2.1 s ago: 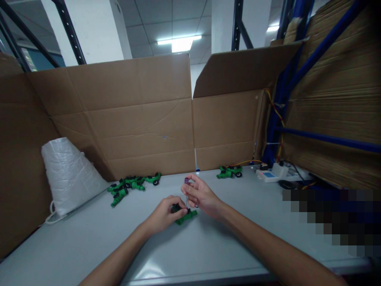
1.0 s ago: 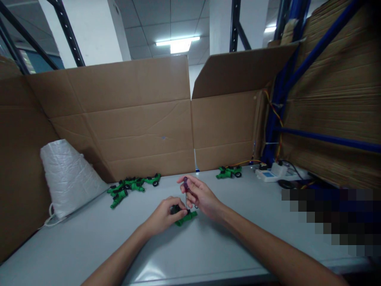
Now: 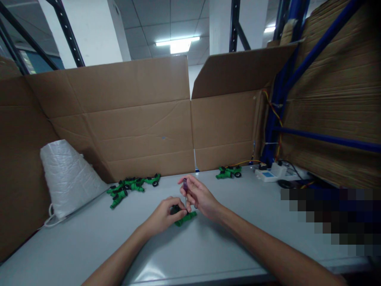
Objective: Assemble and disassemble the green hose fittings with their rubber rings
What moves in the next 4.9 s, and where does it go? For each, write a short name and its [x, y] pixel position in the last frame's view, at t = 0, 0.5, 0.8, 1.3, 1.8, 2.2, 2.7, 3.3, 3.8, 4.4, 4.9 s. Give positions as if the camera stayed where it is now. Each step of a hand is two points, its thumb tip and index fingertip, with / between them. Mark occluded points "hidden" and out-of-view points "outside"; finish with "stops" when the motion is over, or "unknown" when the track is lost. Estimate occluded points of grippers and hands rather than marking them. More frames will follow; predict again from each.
right hand: [187, 180]/[182, 185] [186, 181]/[181, 185] [182, 186]/[178, 193] [185, 183]/[181, 185] [185, 183]/[189, 184] [185, 181]/[179, 184] [185, 182]/[189, 184] [189, 180]/[183, 182] [187, 186]/[182, 188] [184, 184]/[184, 184] [181, 187]/[188, 184]

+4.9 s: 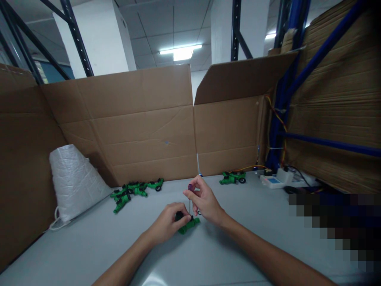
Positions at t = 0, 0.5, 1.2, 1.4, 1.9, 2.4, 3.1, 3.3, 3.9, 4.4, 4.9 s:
green Y-shaped hose fitting: [188, 224] [188, 226] [190, 232] [190, 232] [187, 225] [188, 224] [187, 227] [187, 221] [187, 227] [188, 221] [189, 230]
right hand: [185, 192]/[192, 189] [189, 189]/[184, 187] [186, 190]/[184, 190] [184, 194]/[183, 192] [183, 194]/[183, 186] [188, 189]/[184, 188] [186, 192]/[186, 189] [189, 189]/[184, 183] [186, 192]/[186, 191] [189, 189]/[185, 190] [184, 194]/[189, 194]

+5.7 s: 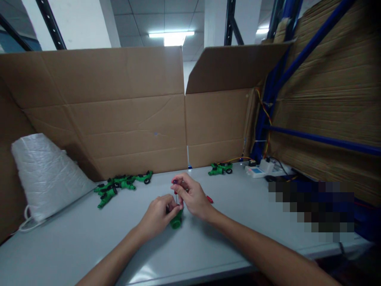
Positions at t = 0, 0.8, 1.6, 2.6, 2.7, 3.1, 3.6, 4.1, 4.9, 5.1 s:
green Y-shaped hose fitting: [176, 219] [173, 210] [174, 214] [177, 214] [177, 214] [176, 220] [172, 211] stops
purple-handled screwdriver: [176, 192] [178, 187] [177, 189] [180, 187] [179, 187] [175, 189] [193, 170] [200, 177] hidden hidden
left hand: [180, 207]/[175, 213] [179, 203]/[179, 209] [180, 205]/[178, 212] [181, 207]/[185, 211] [181, 208]/[183, 212] [179, 208]/[176, 212] [176, 203]/[174, 204] [176, 201]/[174, 203] [155, 185]/[148, 194] [156, 185]/[151, 194]
right hand: [173, 186]/[174, 184] [177, 181]/[171, 180] [172, 186]/[172, 187] [178, 179]/[174, 189] [176, 183]/[174, 191] [171, 188]/[175, 194] [189, 170]/[191, 170] [199, 179]/[201, 177] [197, 177]/[200, 176] [180, 188]/[185, 188]

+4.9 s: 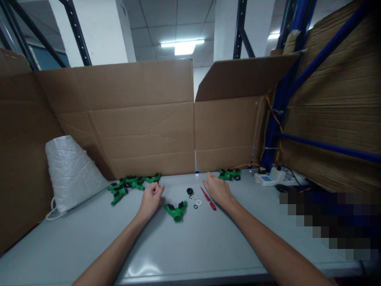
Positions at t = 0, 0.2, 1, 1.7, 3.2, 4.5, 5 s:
green Y-shaped hose fitting: [176, 211] [176, 211] [178, 196] [178, 196] [178, 194] [176, 194] [180, 195]
left hand: [163, 186]/[156, 194] [165, 186]/[160, 195] [175, 191]/[177, 194] [179, 196]/[177, 197] [180, 201]/[180, 191] [178, 193]/[182, 188] [180, 196]/[184, 194]
right hand: [205, 181]/[207, 180] [188, 191]/[192, 191] [183, 192]/[184, 193] [184, 189]/[187, 196] [181, 187]/[185, 200] [183, 192]/[182, 199] [185, 189]/[186, 198]

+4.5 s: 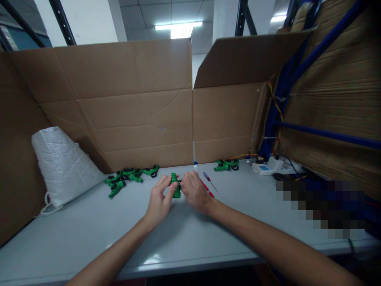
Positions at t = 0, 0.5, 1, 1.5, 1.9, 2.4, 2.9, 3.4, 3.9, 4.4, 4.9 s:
left hand: [177, 184]/[181, 179] [179, 188]/[183, 185] [176, 192]/[181, 178] [179, 186]/[181, 176] [178, 183]/[185, 182] [179, 190]/[181, 182] [179, 183]/[181, 178] [179, 185]/[183, 181] [178, 188]/[181, 181] [181, 186]/[186, 186] [180, 186]/[184, 185]

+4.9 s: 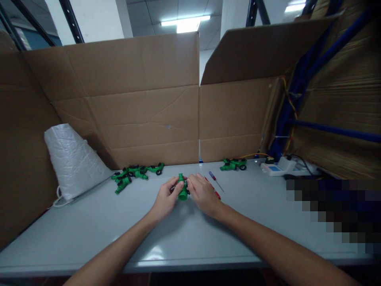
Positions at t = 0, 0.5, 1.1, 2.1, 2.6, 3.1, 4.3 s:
green Y-shaped hose fitting: [182, 188] [182, 187] [175, 182] [183, 185] [184, 189] [183, 192] [174, 193]
left hand: [184, 183]/[188, 183] [184, 184]/[186, 182] [173, 175]/[176, 174] [180, 179]/[179, 170] [184, 185]/[185, 184] [183, 187]/[176, 189] [180, 183]/[180, 191]
right hand: [188, 181]/[188, 189] [187, 180]/[188, 188] [189, 178]/[190, 187] [189, 177]/[192, 186] [187, 179]/[192, 187] [185, 182]/[192, 190] [183, 189]/[185, 193]

